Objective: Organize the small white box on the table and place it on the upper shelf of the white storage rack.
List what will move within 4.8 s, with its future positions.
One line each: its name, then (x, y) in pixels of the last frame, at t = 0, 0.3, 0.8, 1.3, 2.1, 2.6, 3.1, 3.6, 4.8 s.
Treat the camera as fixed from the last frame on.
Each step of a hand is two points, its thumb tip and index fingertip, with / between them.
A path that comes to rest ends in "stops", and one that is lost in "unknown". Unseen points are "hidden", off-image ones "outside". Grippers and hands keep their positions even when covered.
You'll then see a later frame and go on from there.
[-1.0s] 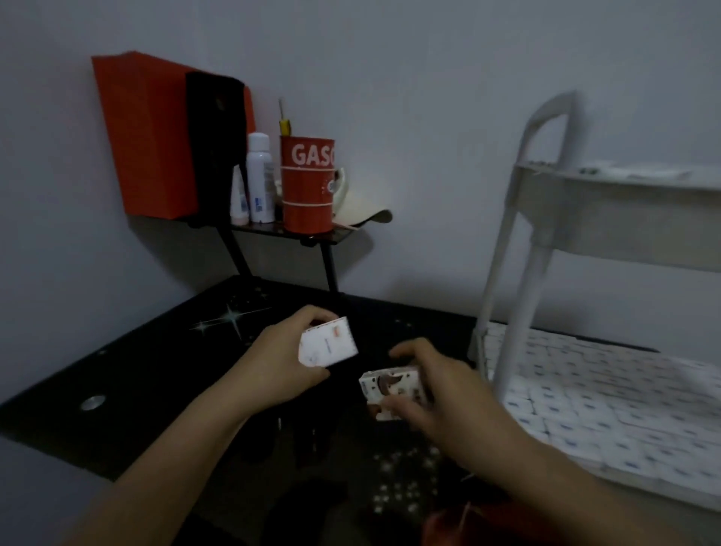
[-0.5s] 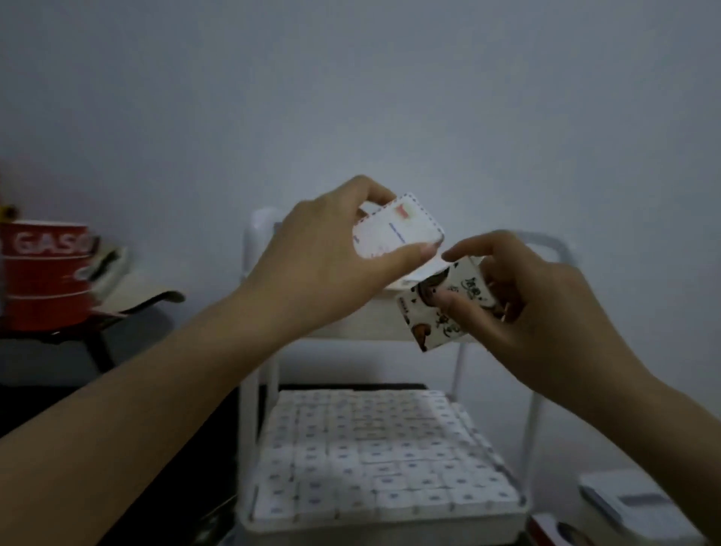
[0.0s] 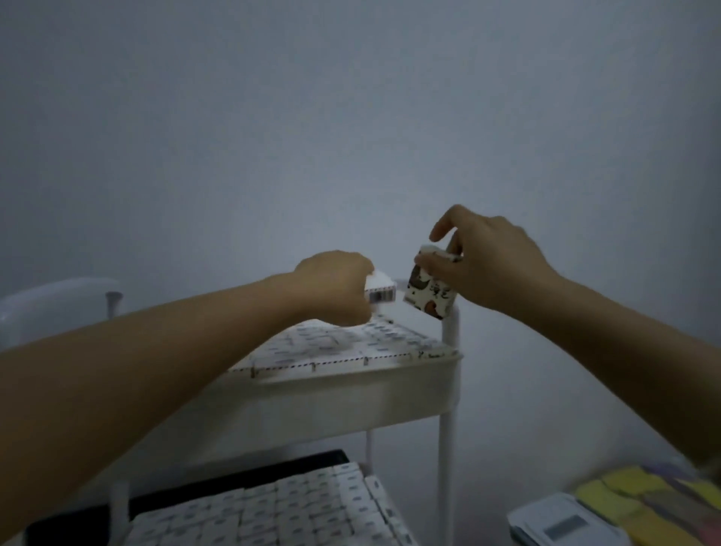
small white box with striped edges: (379, 287) (369, 308) (364, 313) (352, 290) (403, 270) (414, 304) (411, 320) (419, 339) hidden
small box with brown cartoon print: (431, 284) (408, 303) (395, 316) hidden hidden hidden hidden hidden hidden
white two-tier storage rack: (287, 408) (287, 408) (287, 408) (287, 408) (287, 408) (287, 408) (287, 408) (287, 408) (268, 359)
left hand: (366, 308)/(362, 288) (349, 318)/(371, 318) (344, 331)/(356, 328) (347, 320)/(358, 311) (344, 300)/(373, 304) (359, 319)/(421, 330) (349, 320)/(404, 342) (357, 319)/(403, 338) outside
right hand: (414, 249)/(431, 234) (393, 264)/(414, 266) (390, 279)/(393, 279) (397, 304)/(392, 314) (401, 249)/(376, 231) (405, 277)/(402, 260) (387, 301)/(403, 280) (429, 327)/(415, 330) outside

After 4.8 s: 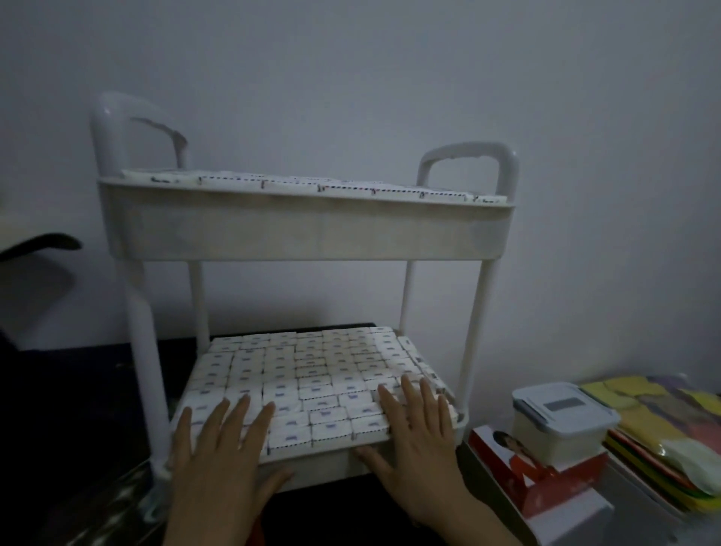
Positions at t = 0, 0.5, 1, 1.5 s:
white two-tier storage rack: (315, 229) (318, 214) (313, 207) (314, 210)
left hand: (295, 457)/(255, 451) (298, 422)/(272, 382) (289, 383)/(270, 345) (288, 376)/(270, 330)
right hand: (353, 444)/(379, 375) (350, 384)/(366, 342) (335, 355)/(351, 323) (337, 358)/(350, 318)

